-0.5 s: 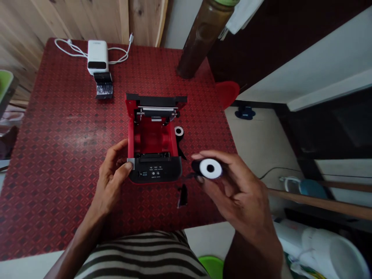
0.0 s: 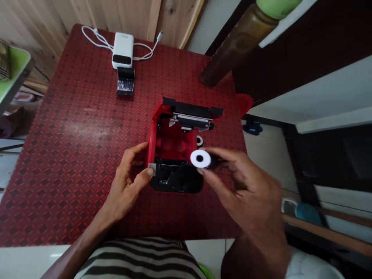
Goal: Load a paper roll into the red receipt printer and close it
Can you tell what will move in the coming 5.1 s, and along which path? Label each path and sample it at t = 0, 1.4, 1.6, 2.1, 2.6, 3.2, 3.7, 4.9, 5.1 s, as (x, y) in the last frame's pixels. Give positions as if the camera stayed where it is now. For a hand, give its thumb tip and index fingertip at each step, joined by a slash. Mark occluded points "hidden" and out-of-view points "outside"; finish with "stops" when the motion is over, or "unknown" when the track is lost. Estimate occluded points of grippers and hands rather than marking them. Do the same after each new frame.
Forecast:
black paper roll with white end: (204, 160) (171, 148) (170, 147) (171, 148) (174, 151) (175, 152) hidden hidden hidden
left hand: (153, 165)/(149, 145) (153, 165)/(150, 145) (153, 165)/(149, 145) (154, 164)/(149, 145) (152, 162)/(149, 145) (165, 108)/(168, 105) (166, 146)/(154, 125) (155, 167)/(150, 143) (157, 165)/(151, 143)
right hand: (202, 166)/(202, 153) (172, 149)/(167, 148) (175, 148)/(164, 147) (171, 162)/(164, 165) (181, 163)/(175, 168) (185, 175)/(181, 175) (187, 177)/(183, 179) (196, 183)/(202, 174) (196, 183)/(197, 174)

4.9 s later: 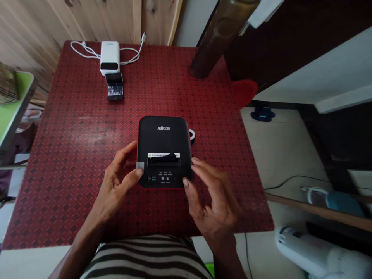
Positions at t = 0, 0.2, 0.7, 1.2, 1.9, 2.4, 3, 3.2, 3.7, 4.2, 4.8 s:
red and black receipt printer: (164, 152) (165, 153) (165, 152) (165, 151) (162, 144) (162, 144) (161, 144) (163, 144) (166, 146) stops
black paper roll with white end: hidden hidden hidden hidden (157, 149) (158, 144) (161, 146) (216, 152) (231, 162) (199, 175) (196, 175)
right hand: (186, 177)/(188, 167) (185, 178)/(184, 168) (185, 178)/(184, 167) (187, 177)/(186, 163) (165, 154)/(160, 153) (162, 145)/(152, 144) (164, 146)/(158, 145) (203, 157)/(204, 146) (219, 164)/(226, 154) (196, 180)/(194, 172) (211, 171)/(207, 157)

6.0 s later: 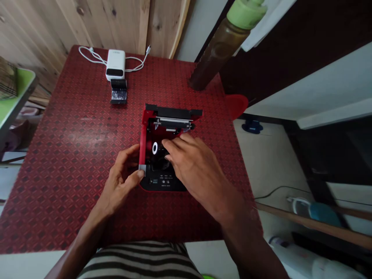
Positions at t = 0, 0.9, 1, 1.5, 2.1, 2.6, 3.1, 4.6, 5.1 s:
left hand: (144, 167)/(142, 146) (145, 167)/(142, 147) (145, 167)/(142, 147) (135, 136)/(132, 110) (150, 155)/(149, 152) (150, 158)/(144, 134) (145, 163)/(141, 140) (146, 163)/(142, 142) (145, 163)/(144, 142)
right hand: (168, 152)/(161, 152) (171, 159)/(154, 161) (168, 159)/(155, 163) (180, 163)/(167, 170) (180, 173)/(169, 172) (179, 171)/(168, 171) (178, 174)/(170, 168) (180, 175)/(176, 171) (179, 174)/(177, 169)

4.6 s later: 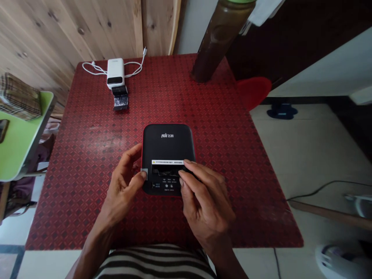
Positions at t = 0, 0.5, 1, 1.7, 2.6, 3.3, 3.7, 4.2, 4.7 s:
red and black receipt printer: (169, 159) (170, 158) (172, 156) (170, 151) (170, 158) stops
black paper roll with white end: hidden hidden (167, 157) (167, 157) (167, 157) (163, 161) (161, 158) (162, 151) (204, 157)
left hand: (147, 167)/(143, 146) (148, 167)/(145, 146) (147, 172)/(144, 146) (146, 189)/(142, 149) (154, 198)/(144, 153) (158, 200)/(144, 154) (159, 196)/(142, 154) (157, 194)/(143, 155) (160, 189)/(145, 152)
right hand: (184, 178)/(178, 174) (182, 176)/(178, 171) (201, 169)/(196, 161) (210, 153)/(204, 146) (201, 163)/(187, 158) (168, 154)/(161, 157) (165, 152)/(157, 152) (167, 152)/(161, 153) (200, 158)/(199, 147)

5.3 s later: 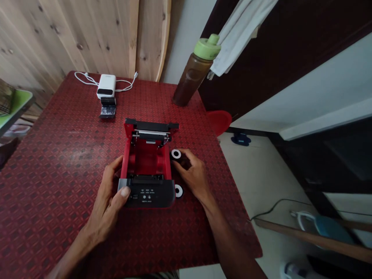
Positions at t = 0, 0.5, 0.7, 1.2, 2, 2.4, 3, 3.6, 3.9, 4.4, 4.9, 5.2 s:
black paper roll with white end: (178, 191) (178, 191) (179, 191) (207, 194) (138, 173) (142, 167) (146, 166) (145, 164) (143, 163) (145, 162) hidden hidden
left hand: (126, 183)/(126, 156) (119, 177)/(124, 157) (121, 177)/(125, 157) (122, 178)/(125, 158) (117, 173)/(127, 159) (117, 173)/(127, 159) (117, 172)/(127, 159) (116, 171)/(127, 159) (117, 170)/(127, 159) (111, 136)/(116, 123) (131, 154)/(126, 145) (132, 164)/(130, 149)
right hand: (173, 160)/(173, 154) (185, 194)/(182, 180) (175, 195)/(173, 185) (211, 205)/(196, 185) (155, 175)/(142, 169) (150, 170)/(141, 171) (152, 167)/(143, 165) (154, 163)/(137, 162) (149, 168)/(139, 177) (150, 171)/(145, 181) (160, 185)/(149, 182) (153, 183)/(149, 187)

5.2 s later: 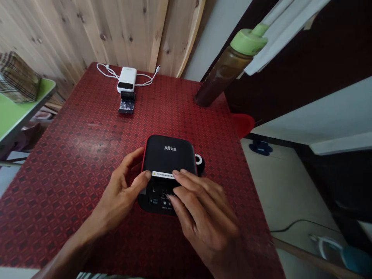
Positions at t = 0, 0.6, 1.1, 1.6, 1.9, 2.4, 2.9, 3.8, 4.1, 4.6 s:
black paper roll with white end: hidden hidden hidden hidden (165, 161) (165, 161) (163, 161) (196, 201) stops
left hand: (153, 166)/(149, 149) (147, 177)/(145, 156) (145, 178)/(143, 158) stops
right hand: (175, 190)/(170, 194) (192, 204)/(191, 197) (193, 213)/(190, 194) (194, 216)/(187, 188) (198, 218)/(194, 189) (170, 164)/(161, 170) (165, 162)/(159, 162) (193, 205)/(186, 192) (233, 218)/(227, 206) (193, 164)/(192, 157)

